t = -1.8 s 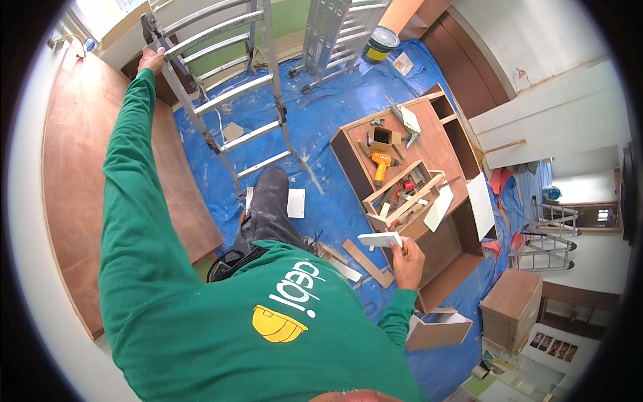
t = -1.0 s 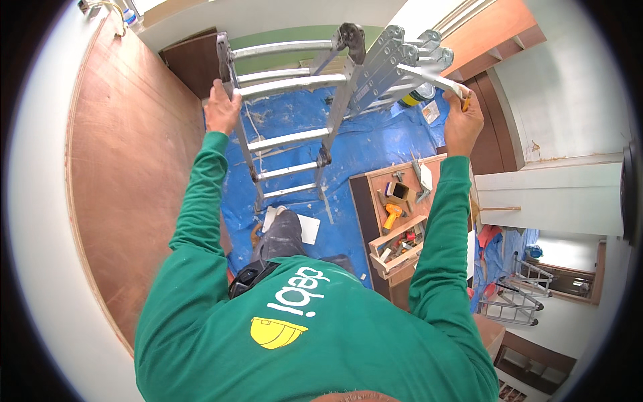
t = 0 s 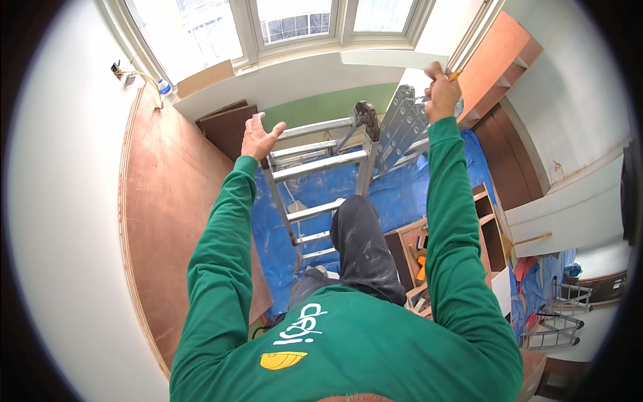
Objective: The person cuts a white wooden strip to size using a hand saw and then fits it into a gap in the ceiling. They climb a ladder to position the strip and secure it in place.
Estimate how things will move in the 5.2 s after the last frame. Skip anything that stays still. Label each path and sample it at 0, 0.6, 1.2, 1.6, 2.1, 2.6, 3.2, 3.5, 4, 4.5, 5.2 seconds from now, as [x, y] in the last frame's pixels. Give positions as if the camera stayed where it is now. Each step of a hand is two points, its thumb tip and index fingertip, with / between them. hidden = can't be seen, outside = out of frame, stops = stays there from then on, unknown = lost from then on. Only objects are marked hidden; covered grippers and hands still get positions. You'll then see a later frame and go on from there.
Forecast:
white board strip: [394, 59] [335, 86] [333, 105] [334, 80] hidden hidden hidden hidden hidden hidden hidden
yellow pencil: [453, 76] hidden hidden hidden outside hidden hidden hidden hidden hidden hidden
left hand: [278, 124]/[261, 116] [259, 156]/[264, 143] [253, 170]/[247, 156] [269, 136]/[255, 128] outside unknown
right hand: [432, 64]/[436, 67] [356, 85]/[356, 83] [337, 104]/[333, 105] [352, 74]/[350, 73] unknown

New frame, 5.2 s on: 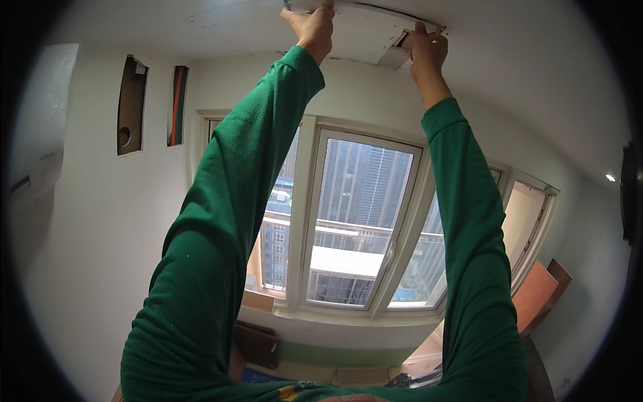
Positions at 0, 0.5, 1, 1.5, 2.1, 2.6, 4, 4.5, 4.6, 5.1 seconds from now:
white board strip: [366, 12] [368, 14] [370, 11] [369, 14] [297, 9] [302, 14] hidden hidden hidden hidden
left hand: [336, 4]/[294, 7] [332, 6]/[293, 7] [327, 1]/outside [336, 35]/[328, 1] outside/[319, 9] outside [331, 2]/[322, 1] [335, 1]/outside outside outside/[330, 1]
right hand: [419, 23]/[429, 33] [419, 29]/[421, 40] [415, 19]/[424, 28] [418, 20]/[426, 24] [418, 14]/[422, 22] [434, 42]/[428, 49] [428, 25]/[432, 25] [428, 25]/[432, 24] [428, 25]/[432, 24] [419, 30]/[425, 29]

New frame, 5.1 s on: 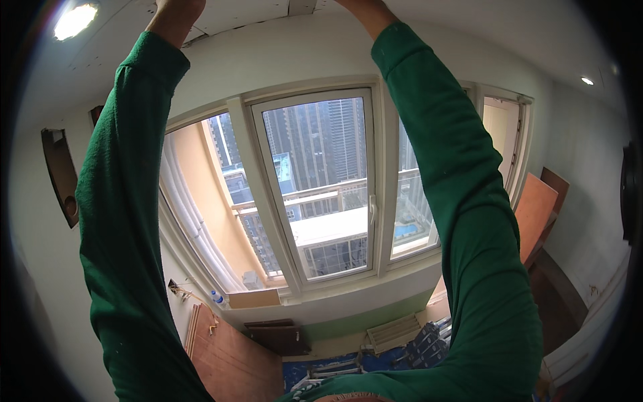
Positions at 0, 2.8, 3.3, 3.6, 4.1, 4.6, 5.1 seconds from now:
right hand: outside [357, 371]/[359, 379] [356, 386]/[359, 384] [355, 390]/[358, 389] [362, 393]/[365, 390] stops

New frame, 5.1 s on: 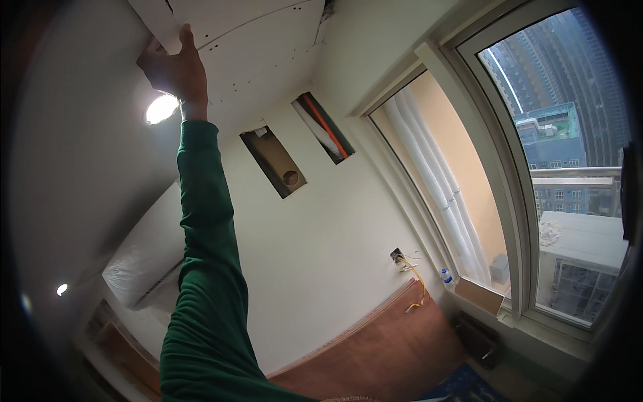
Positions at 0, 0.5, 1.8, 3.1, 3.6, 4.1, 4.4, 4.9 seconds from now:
white board strip: [158, 22] [171, 22] [399, 379] hidden hidden hidden outside hidden
left hand: [191, 25]/[159, 38] [189, 24]/[155, 38] [394, 389]/[394, 386] [408, 394]/[412, 390] unknown

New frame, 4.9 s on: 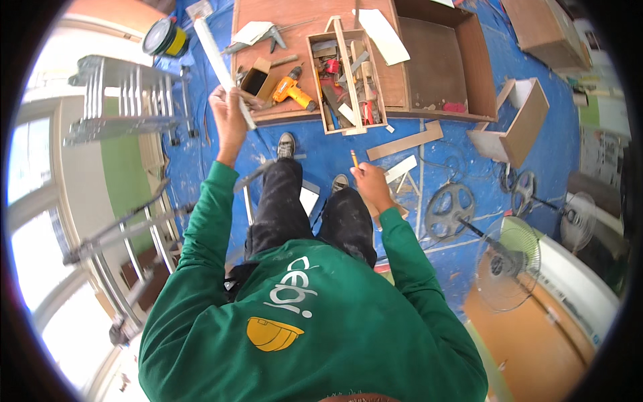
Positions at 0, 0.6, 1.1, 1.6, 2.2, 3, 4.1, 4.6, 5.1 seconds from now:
white board strip: [223, 72] [258, 75] [266, 83] [276, 109] [315, 103] [302, 122] [298, 117] stops
yellow pencil: [355, 161] [303, 78] [310, 84] stops
wooden-handled knife: hidden hidden hidden [291, 141] [322, 131] [309, 151] [305, 147] [301, 148] [300, 131]
left hand: [234, 89]/[231, 89] [262, 78]/[266, 79] [271, 87]/[263, 81] [282, 122]/[280, 116] [312, 111]/[318, 111] [297, 127]/[309, 129] [293, 119]/[302, 121] stops
right hand: [353, 169]/[360, 174] [306, 87]/[307, 88] [271, 106]/[272, 103] [294, 135]/[290, 129] [320, 145]/[327, 135] [311, 165]/[313, 153] [308, 155]/[308, 145] [304, 156]/[305, 144] [302, 143]/[302, 130]

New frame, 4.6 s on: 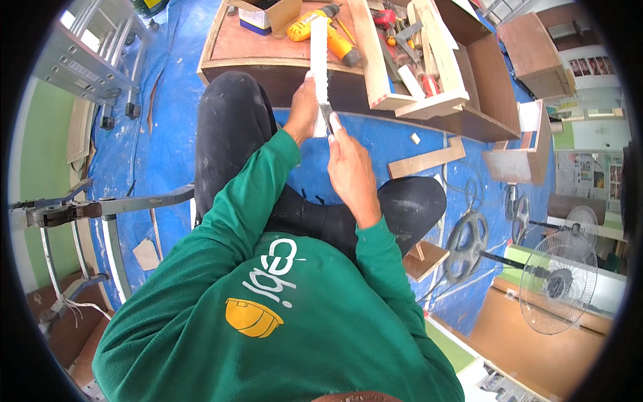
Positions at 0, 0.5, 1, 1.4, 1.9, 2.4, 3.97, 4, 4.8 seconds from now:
white board strip: [320, 74] [320, 74] [320, 73] [320, 72] [325, 77] [322, 74] [332, 79] stops
wooden-handled knife: [329, 120] [333, 86] [331, 103] [328, 96] [336, 76] [330, 110] [338, 89] [335, 102] [334, 124]
left hand: [311, 73]/[324, 83] [316, 73]/[332, 82] [313, 72]/[328, 81] [313, 72]/[328, 81] [318, 72]/[334, 76] [316, 74]/[330, 85] [324, 76]/[339, 86] [322, 76]/[337, 86] [322, 76]/[334, 87]
right hand: [335, 135]/[338, 113] [335, 108]/[339, 83] [335, 121]/[337, 97] [335, 119]/[335, 99] [336, 91]/[335, 81] [336, 129]/[338, 108] [344, 108]/[345, 88] [342, 118]/[344, 98] [341, 147]/[344, 124]

